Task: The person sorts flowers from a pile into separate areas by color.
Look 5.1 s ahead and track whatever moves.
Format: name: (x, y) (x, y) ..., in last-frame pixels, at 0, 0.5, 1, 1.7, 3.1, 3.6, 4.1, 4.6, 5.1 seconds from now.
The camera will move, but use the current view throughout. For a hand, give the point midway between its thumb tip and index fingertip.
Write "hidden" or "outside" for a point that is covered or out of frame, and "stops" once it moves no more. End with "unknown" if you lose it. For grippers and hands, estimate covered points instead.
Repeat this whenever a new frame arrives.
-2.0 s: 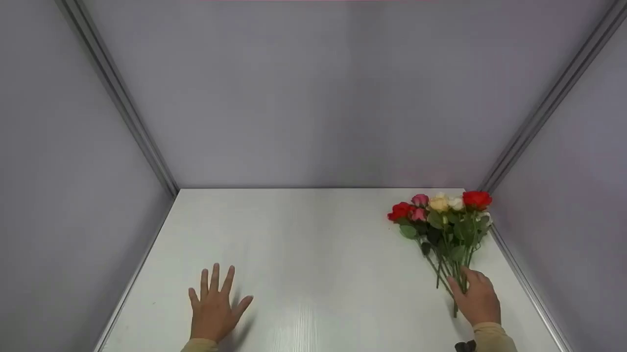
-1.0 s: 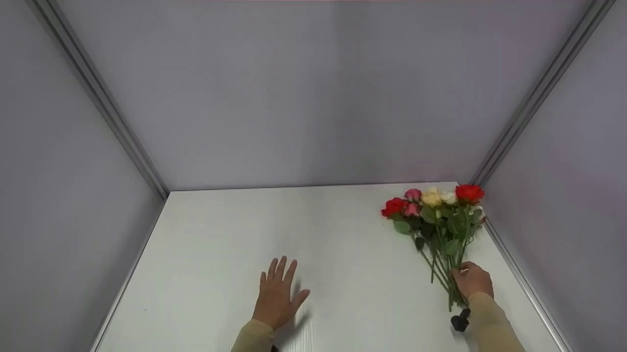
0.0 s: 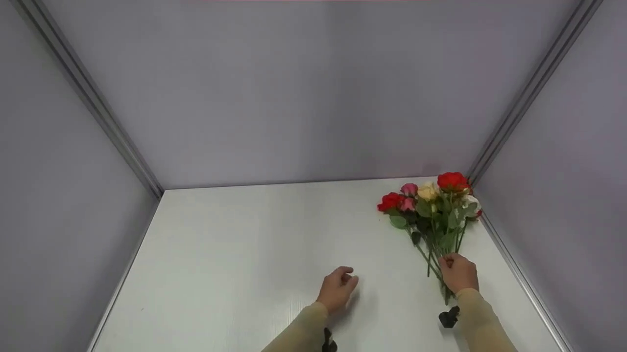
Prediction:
red rose with leafy stem: (451, 214) (426, 213) (394, 215) (374, 221) (224, 233) (177, 239) (172, 255) (182, 251) (182, 249)
left hand: (354, 275) (392, 280) (385, 256) (379, 247) (228, 253) (174, 264) (165, 278) (171, 275) (173, 273)
right hand: (440, 260) (417, 263) (388, 270) (374, 279) (455, 268) (455, 267) (453, 264) (447, 266) (444, 272)

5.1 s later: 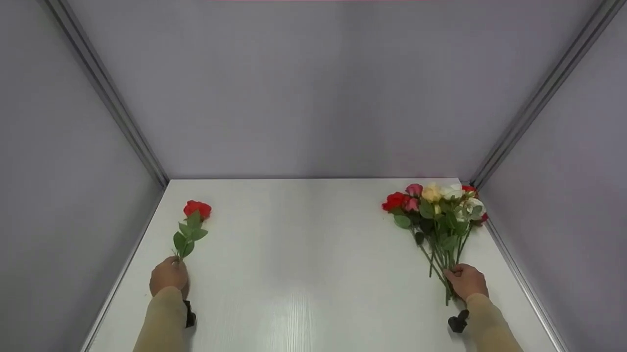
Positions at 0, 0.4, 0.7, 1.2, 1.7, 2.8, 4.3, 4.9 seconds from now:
white rose: (451, 219) (451, 219) (452, 218) (452, 217) (454, 209) (369, 208) (320, 207) (260, 202)
left hand: (177, 262) (172, 272) (174, 275) (174, 276) (175, 264) (325, 266) (322, 258) (259, 241)
right hand: (447, 273) (446, 273) (447, 273) (450, 269) (452, 259) (367, 267) (360, 274) (402, 271)

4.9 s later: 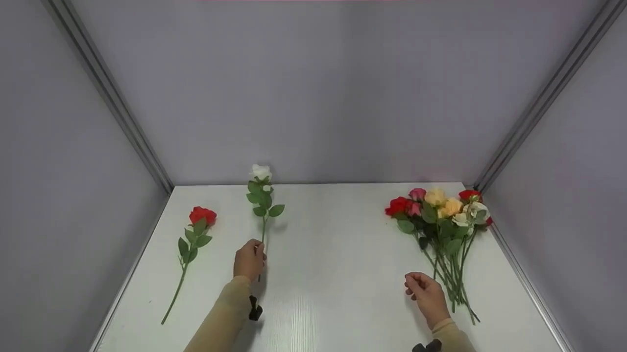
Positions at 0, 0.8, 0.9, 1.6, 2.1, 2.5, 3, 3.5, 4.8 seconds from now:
white rose: (264, 207) (247, 219) (249, 219) (251, 219) (250, 218) (251, 218) (249, 218) (248, 218) (243, 220)
pale yellow rose: (437, 222) (437, 222) (437, 222) (437, 222) (437, 222) (437, 222) (443, 221) (453, 211) (386, 204)
left hand: (262, 246) (242, 256) (243, 257) (245, 257) (244, 257) (244, 258) (242, 258) (240, 256) (349, 268)
right hand: (405, 276) (427, 271) (434, 267) (445, 253) (441, 263) (441, 263) (441, 257) (447, 243) (375, 237)

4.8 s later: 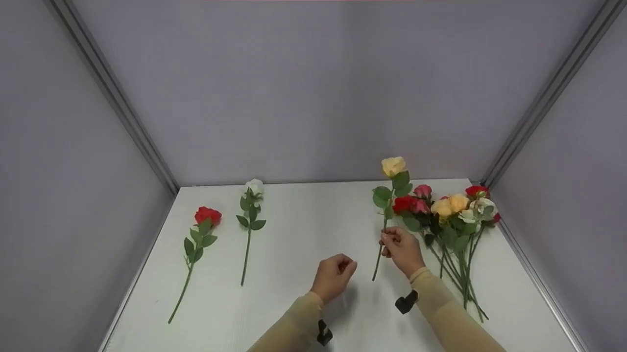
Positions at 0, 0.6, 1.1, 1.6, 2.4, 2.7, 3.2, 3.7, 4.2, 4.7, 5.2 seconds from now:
pale yellow rose: (390, 200) (370, 207) (355, 211) (306, 210) (299, 212) stops
large red rose: (420, 229) (420, 229) (420, 229) (420, 229) (420, 229) (420, 229) (420, 229) (417, 230) (415, 227) (414, 218) (414, 210)
left hand: (354, 265) (361, 275) (344, 270) (306, 261) stops
right hand: (380, 234) (361, 244) (364, 246) (410, 251) (445, 256) (439, 262) (437, 263) (436, 264) (435, 261) (431, 253) (429, 250)

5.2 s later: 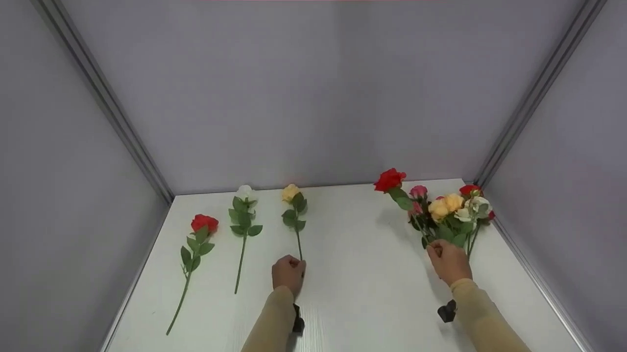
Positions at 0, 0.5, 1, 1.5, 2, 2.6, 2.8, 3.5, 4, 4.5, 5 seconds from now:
large red rose: (410, 210) (411, 209) (405, 204) (402, 201) (396, 209) (378, 213) (343, 204) (202, 211) (186, 225) (190, 229) (189, 232)
left hand: (302, 264) (298, 261) (328, 259) (362, 272) (365, 294) (349, 301) (325, 294) (204, 296) (183, 301) (179, 301) (176, 301)
right hand: (428, 249) (426, 249) (413, 245) (394, 247) (375, 261) (375, 275) (388, 280) (436, 296) (444, 297) (460, 276) (466, 276)

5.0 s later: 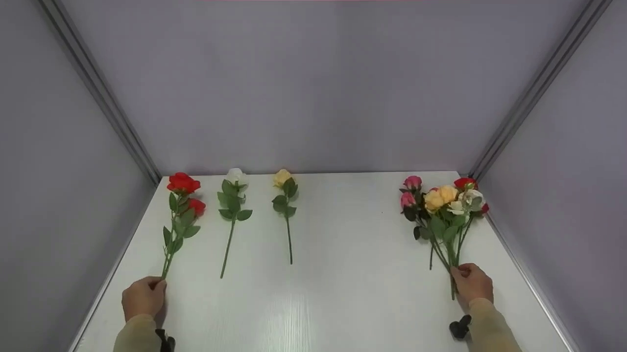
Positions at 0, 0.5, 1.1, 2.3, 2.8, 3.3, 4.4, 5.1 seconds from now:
large red rose: (175, 213) (174, 219) stops
small dark red rose with bare stem: hidden (474, 227) (473, 226) (500, 251) (495, 245) (495, 234) (430, 202) (347, 208)
left hand: (159, 283) (160, 285) (161, 284) (162, 285) (163, 283) (164, 279) (298, 250) (352, 258)
right hand: (455, 269) (458, 271) (461, 269) (458, 267) (460, 269) (468, 264) (407, 244) (351, 272)

